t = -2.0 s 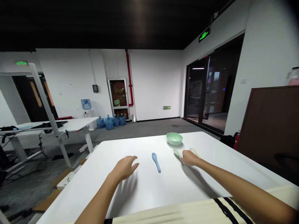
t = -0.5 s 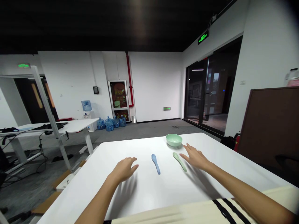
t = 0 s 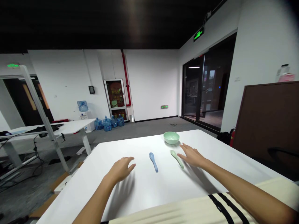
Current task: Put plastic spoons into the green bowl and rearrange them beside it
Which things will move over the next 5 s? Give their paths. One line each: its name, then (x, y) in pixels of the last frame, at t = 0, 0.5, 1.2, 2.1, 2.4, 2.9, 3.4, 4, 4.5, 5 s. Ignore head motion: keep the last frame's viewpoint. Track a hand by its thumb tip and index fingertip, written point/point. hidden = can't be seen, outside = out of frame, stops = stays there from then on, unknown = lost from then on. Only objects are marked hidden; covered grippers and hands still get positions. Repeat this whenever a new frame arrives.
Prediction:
beige plastic spoon: (193, 153) (193, 153) (193, 153) (191, 151) (182, 139) (173, 137) (172, 139) stops
right hand: (178, 154)/(180, 146) (178, 154)/(179, 147) (190, 151)/(197, 154) (196, 155)/(197, 156) (186, 143)/(189, 145) (175, 138)/(176, 139) (172, 139)/(175, 140) (177, 143)/(182, 142) (179, 149)/(181, 147) (179, 149)/(182, 148)

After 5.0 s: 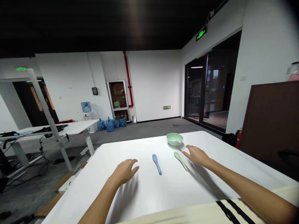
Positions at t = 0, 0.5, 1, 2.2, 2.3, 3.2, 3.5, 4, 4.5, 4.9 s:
beige plastic spoon: (177, 142) (177, 142) (175, 140) (189, 142) (193, 144) (195, 155) stops
right hand: (184, 151)/(186, 150) (176, 139)/(181, 141) (175, 139)/(178, 139) (192, 146)/(196, 149) (195, 149)/(198, 151) (200, 160)/(201, 161) (200, 160)/(202, 161) (194, 152)/(200, 155) (186, 152)/(187, 143) (188, 159)/(187, 147)

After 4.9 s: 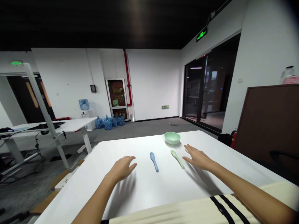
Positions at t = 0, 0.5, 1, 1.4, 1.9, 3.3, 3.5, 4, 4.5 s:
beige plastic spoon: (191, 154) (191, 154) (191, 154) (191, 154) (191, 154) (160, 158) (160, 159) stops
right hand: (184, 157)/(184, 145) (185, 157)/(185, 146) (185, 157)/(185, 147) (185, 157)/(186, 147) (187, 153)/(188, 147) (161, 162)/(164, 163) (162, 164)/(163, 163) (155, 157)/(159, 159) (153, 164)/(152, 162)

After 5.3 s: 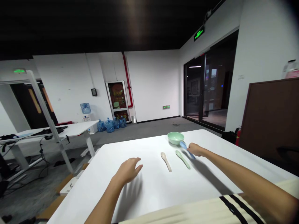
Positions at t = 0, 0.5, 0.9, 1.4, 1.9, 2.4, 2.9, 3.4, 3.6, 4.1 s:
blue plastic spoon: (187, 149) (197, 154) (198, 154) stops
right hand: (187, 150)/(191, 152) (198, 153)/(201, 157) (198, 154)/(201, 156) (198, 156)/(200, 156) (191, 148)/(196, 149) (186, 153)/(187, 146) (187, 155)/(188, 147) (184, 152)/(186, 150) (177, 151)/(182, 154) (166, 164)/(168, 161)

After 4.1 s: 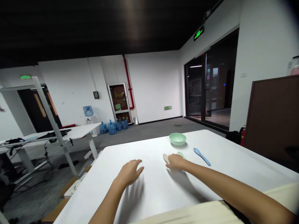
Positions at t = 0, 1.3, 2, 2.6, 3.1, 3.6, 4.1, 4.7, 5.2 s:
beige plastic spoon: (168, 162) (180, 140) stops
right hand: (168, 166)/(170, 163) (182, 139)/(184, 140) (184, 141)/(188, 141) (189, 154)/(191, 149) (190, 155)/(192, 149) (190, 155)/(192, 151) (185, 144)/(189, 144) (179, 139)/(183, 139) (180, 140)/(182, 140)

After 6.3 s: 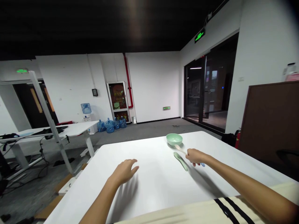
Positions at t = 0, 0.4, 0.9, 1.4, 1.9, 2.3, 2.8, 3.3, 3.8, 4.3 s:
green plastic spoon: (181, 161) (181, 161) (181, 161) (181, 161) (181, 161) (180, 161) (170, 161) stops
beige plastic spoon: (181, 150) (185, 155) (185, 158) stops
right hand: (187, 158)/(190, 160) (188, 161)/(191, 165) (187, 163)/(191, 167) (188, 164)/(190, 167) (181, 158)/(184, 160) (179, 163)/(180, 159) (171, 161)/(174, 162) (171, 162)/(172, 163) (170, 158)/(174, 160) (181, 153)/(182, 148)

